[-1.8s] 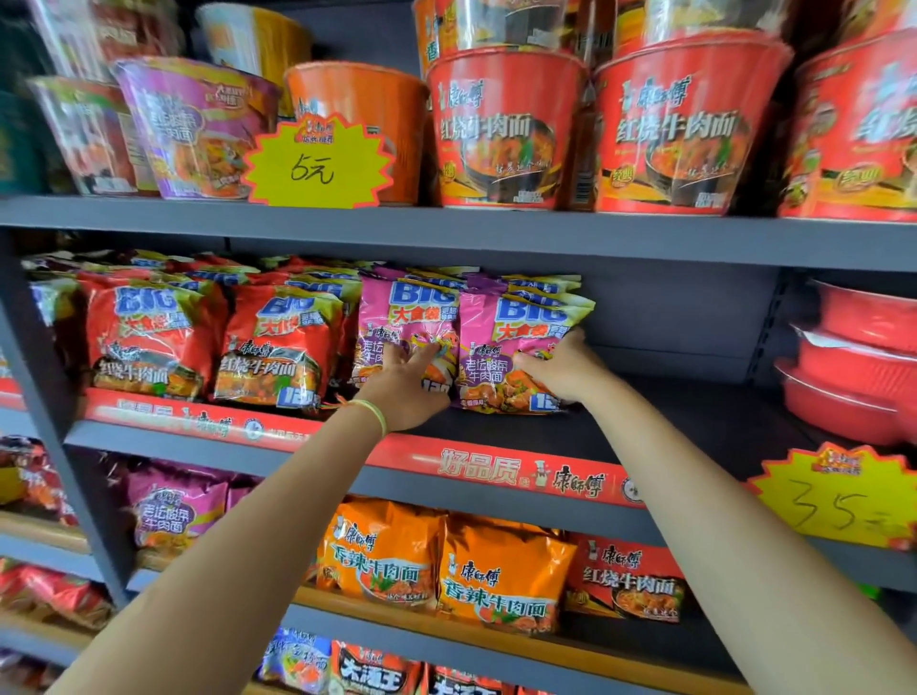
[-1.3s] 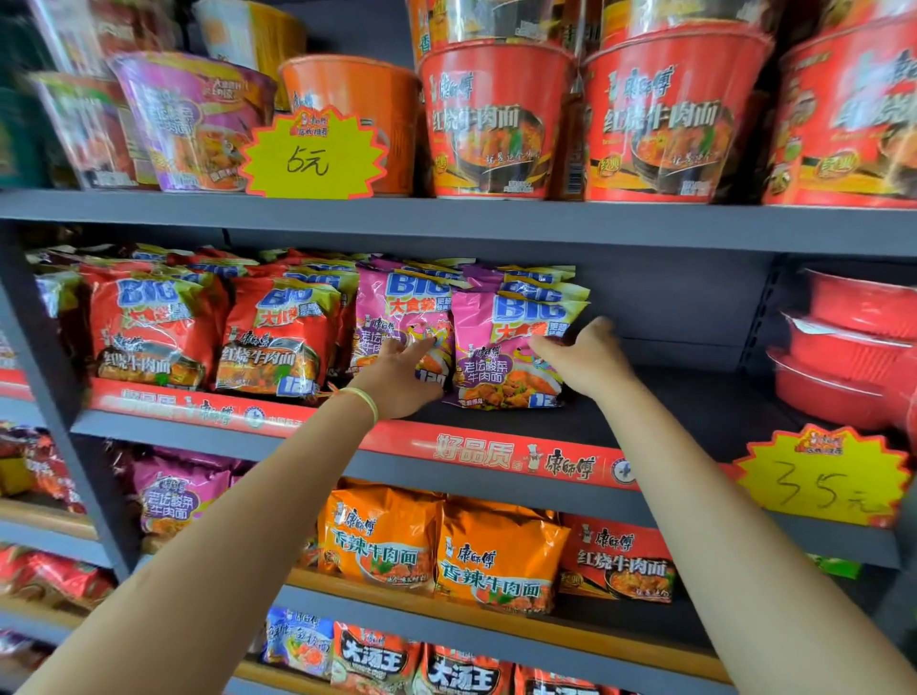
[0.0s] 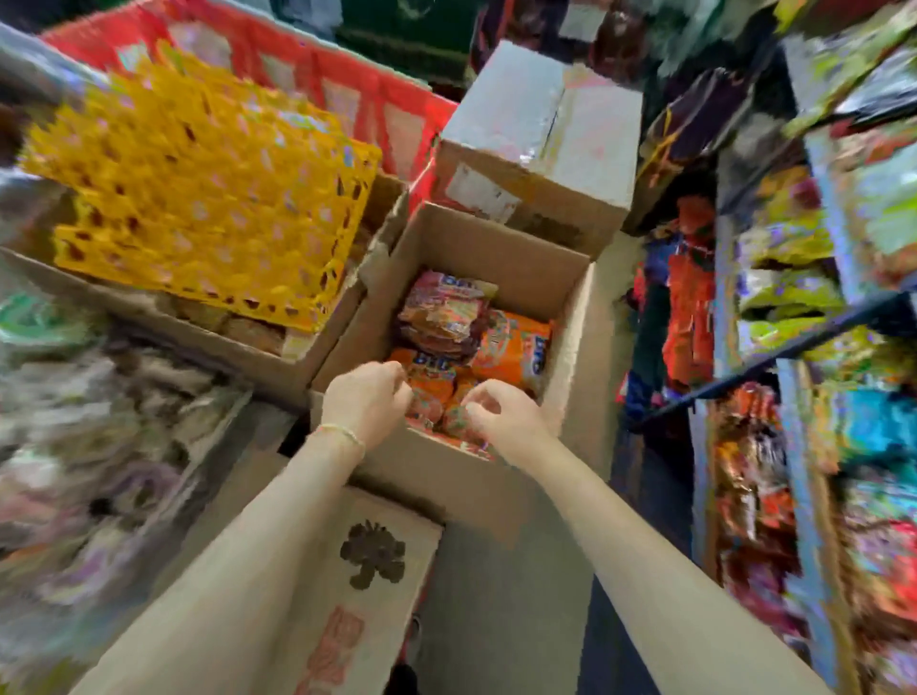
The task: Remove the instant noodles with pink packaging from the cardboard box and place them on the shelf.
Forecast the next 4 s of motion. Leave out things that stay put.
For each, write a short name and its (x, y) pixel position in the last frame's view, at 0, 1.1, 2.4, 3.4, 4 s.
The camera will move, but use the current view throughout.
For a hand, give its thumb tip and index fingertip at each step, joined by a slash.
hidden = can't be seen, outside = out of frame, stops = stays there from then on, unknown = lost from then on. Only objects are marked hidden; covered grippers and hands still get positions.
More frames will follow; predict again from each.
pink instant noodle packet: (446, 310) (446, 298) (416, 348) (551, 330) outside
pink instant noodle packet: hidden hidden (439, 304) (691, 326) outside
left hand: (407, 380)/(400, 384) (393, 355)/(392, 364) (421, 354)/(388, 354) (557, 338)/(541, 307) outside
right hand: (471, 403)/(468, 407) (445, 301)/(452, 311) (433, 301)/(447, 321) (708, 373)/(719, 377) outside

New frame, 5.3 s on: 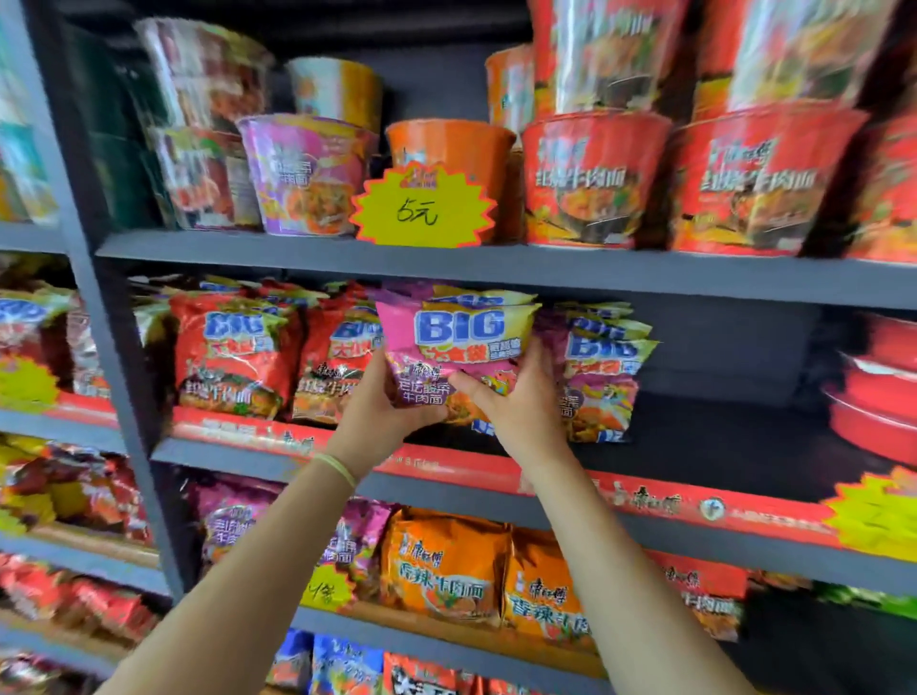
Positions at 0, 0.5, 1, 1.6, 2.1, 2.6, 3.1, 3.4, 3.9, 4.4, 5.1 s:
pink instant noodle packet: (390, 318) hidden hidden hidden (469, 375) (476, 381) (452, 382) stops
pink instant noodle packet: (458, 358) (472, 386) (475, 383) (485, 389) (586, 406) (576, 398) (597, 397) stops
left hand: (445, 412)/(421, 363) (501, 408)/(497, 342) (506, 390)/(484, 336) (447, 380)/(433, 346) (512, 426)/(503, 334) (504, 405)/(503, 334) (424, 370)/(429, 362) (135, 600)/(135, 605) unknown
right hand: (450, 374)/(505, 335) (536, 363)/(571, 351) (537, 362)/(536, 356) (505, 350)/(510, 358) (624, 354)/(627, 361) (629, 346)/(627, 350) (479, 359)/(473, 364) (192, 510)/(198, 520) outside unknown

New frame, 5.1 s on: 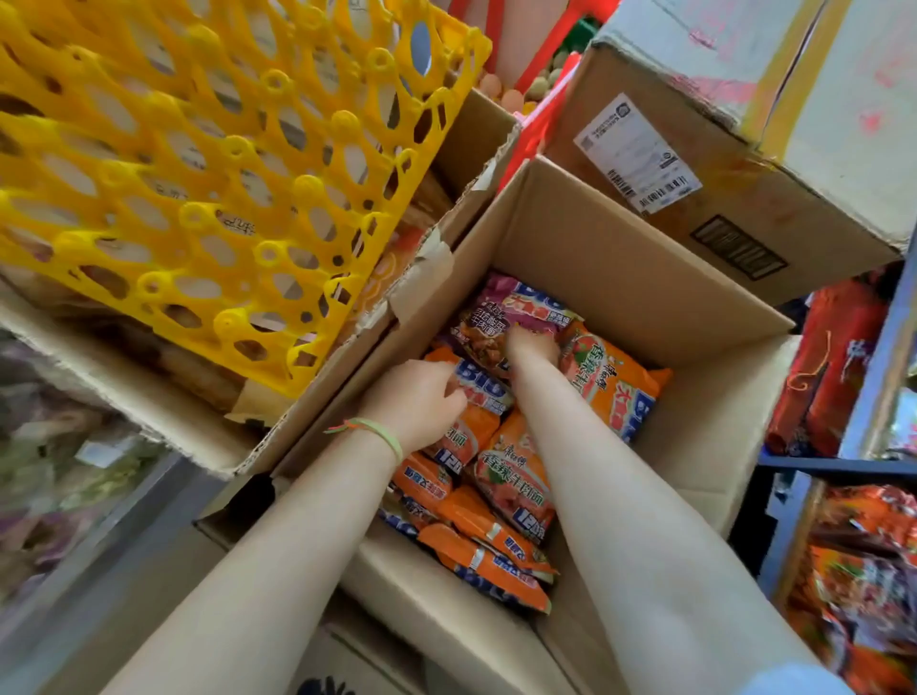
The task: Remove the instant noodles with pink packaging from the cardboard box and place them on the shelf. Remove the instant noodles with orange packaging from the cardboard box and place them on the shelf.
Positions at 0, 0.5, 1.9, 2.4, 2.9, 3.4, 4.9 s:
bunch of orange instant noodle packets: (484, 547) (484, 547) hidden hidden hidden hidden (486, 569)
right hand: (502, 332)/(507, 340) (488, 311)/(505, 329) unknown

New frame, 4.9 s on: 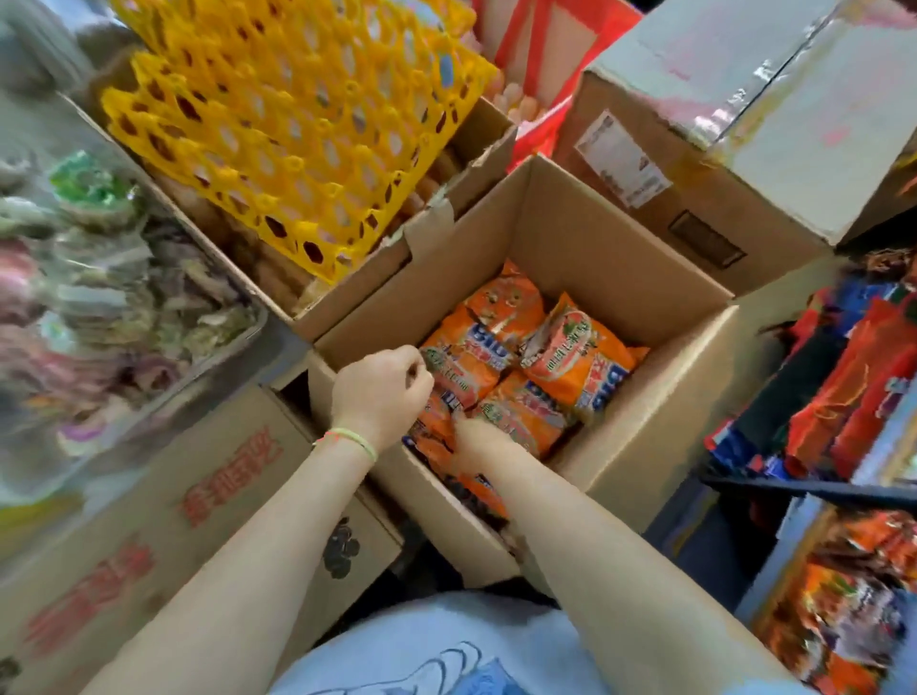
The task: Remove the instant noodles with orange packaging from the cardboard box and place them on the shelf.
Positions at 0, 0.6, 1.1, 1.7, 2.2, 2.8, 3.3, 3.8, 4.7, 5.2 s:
bunch of orange instant noodle packets: (461, 473) (455, 462) (486, 430) outside hidden hidden hidden hidden hidden hidden
left hand: (419, 366)/(415, 373) (416, 368)/(414, 377) (478, 390)/(467, 321) outside/(760, 648) unknown
right hand: (443, 462)/(462, 405) (459, 485)/(479, 420) (495, 436)/(513, 378) outside unknown

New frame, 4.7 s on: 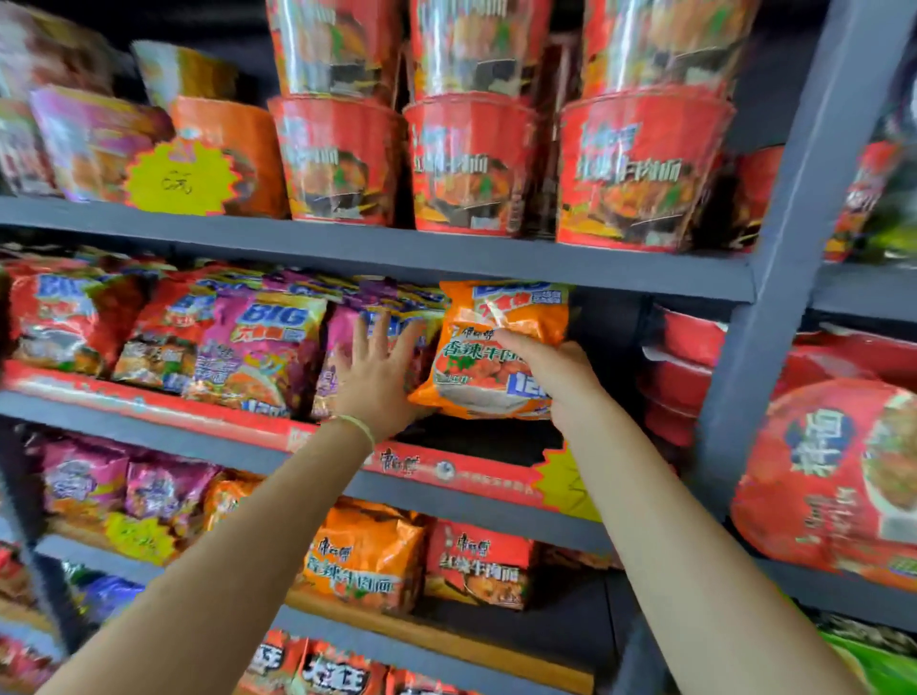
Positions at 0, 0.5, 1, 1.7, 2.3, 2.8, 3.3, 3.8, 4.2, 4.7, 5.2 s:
left hand: (437, 407)/(414, 321) (424, 391)/(408, 311) (433, 389)/(437, 368) (390, 360)/(393, 346) outside unknown
right hand: (488, 330)/(509, 340) (474, 340)/(520, 336) (494, 343)/(530, 341) (437, 324)/(441, 345) outside outside outside outside outside outside unknown

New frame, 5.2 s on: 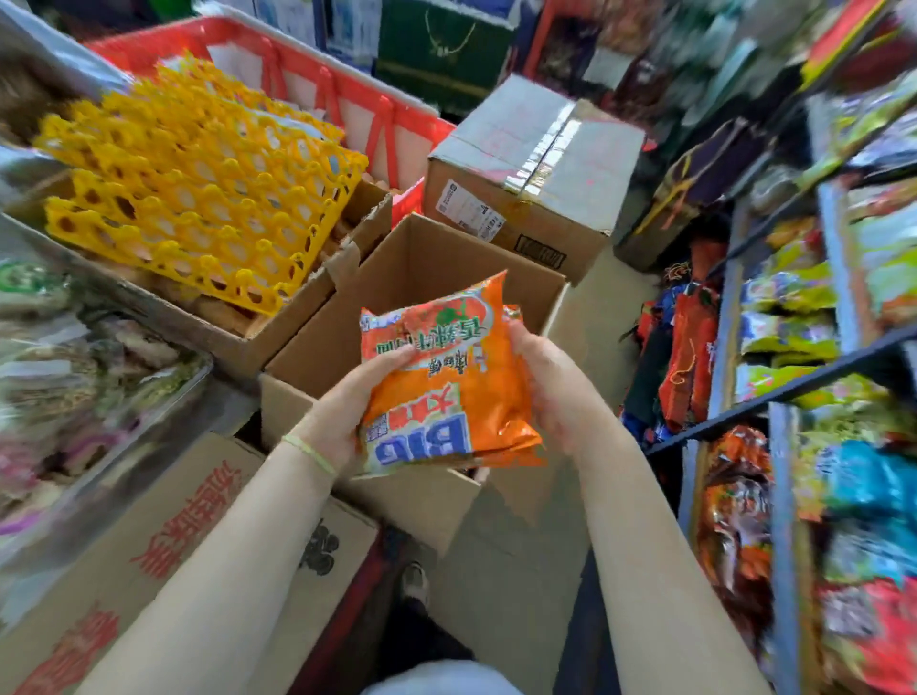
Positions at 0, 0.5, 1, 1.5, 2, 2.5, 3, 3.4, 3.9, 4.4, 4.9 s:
orange instant noodle packet: (441, 375) outside hidden hidden hidden hidden hidden hidden hidden hidden hidden
orange instant noodle packet: (513, 456) outside hidden hidden hidden hidden hidden hidden hidden hidden hidden
left hand: (422, 355)/(438, 364) outside unknown
right hand: (493, 321)/(490, 341) outside unknown

